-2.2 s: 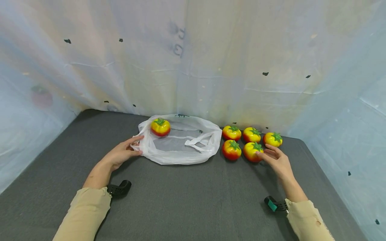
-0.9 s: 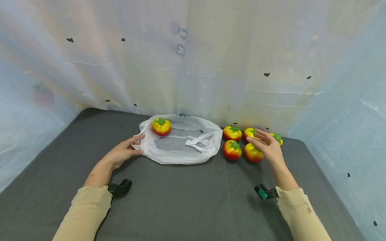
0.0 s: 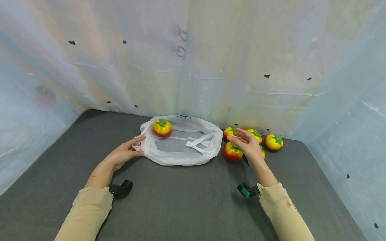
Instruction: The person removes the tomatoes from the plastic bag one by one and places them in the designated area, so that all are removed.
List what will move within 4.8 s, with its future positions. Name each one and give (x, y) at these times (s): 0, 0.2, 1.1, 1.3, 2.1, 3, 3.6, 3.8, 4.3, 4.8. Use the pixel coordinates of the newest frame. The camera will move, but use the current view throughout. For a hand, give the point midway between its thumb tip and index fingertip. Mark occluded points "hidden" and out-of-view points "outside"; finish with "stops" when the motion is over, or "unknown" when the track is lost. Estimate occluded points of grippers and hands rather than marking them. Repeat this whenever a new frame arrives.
right hand: (230, 133) (227, 133) (210, 132) (206, 132) (191, 133) (174, 132) (166, 132) (165, 131) (164, 129) (162, 127)

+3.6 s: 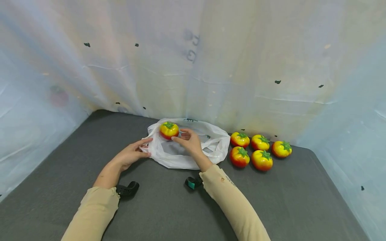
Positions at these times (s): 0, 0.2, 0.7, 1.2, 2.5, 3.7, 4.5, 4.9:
red and yellow tomato: (169, 131) (169, 131) (169, 130) (169, 130) (177, 132) (187, 133) (199, 136) (204, 138)
right hand: (174, 134) (173, 134) (171, 131) (170, 130) (178, 131) (188, 133) (201, 136) (206, 138)

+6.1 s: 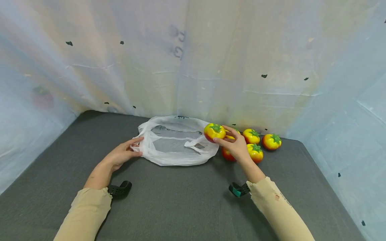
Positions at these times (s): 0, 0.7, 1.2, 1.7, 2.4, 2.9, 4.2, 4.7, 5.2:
red and yellow tomato: (215, 133) (225, 133) (234, 133) (246, 133) (264, 136) (274, 141) (275, 154) stops
right hand: (216, 133) (227, 133) (237, 133) (250, 133) (268, 136) (277, 142) (279, 154) stops

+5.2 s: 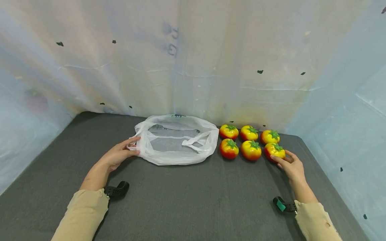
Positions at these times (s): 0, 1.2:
left hand: (136, 144) (131, 136)
right hand: (278, 153) (272, 137)

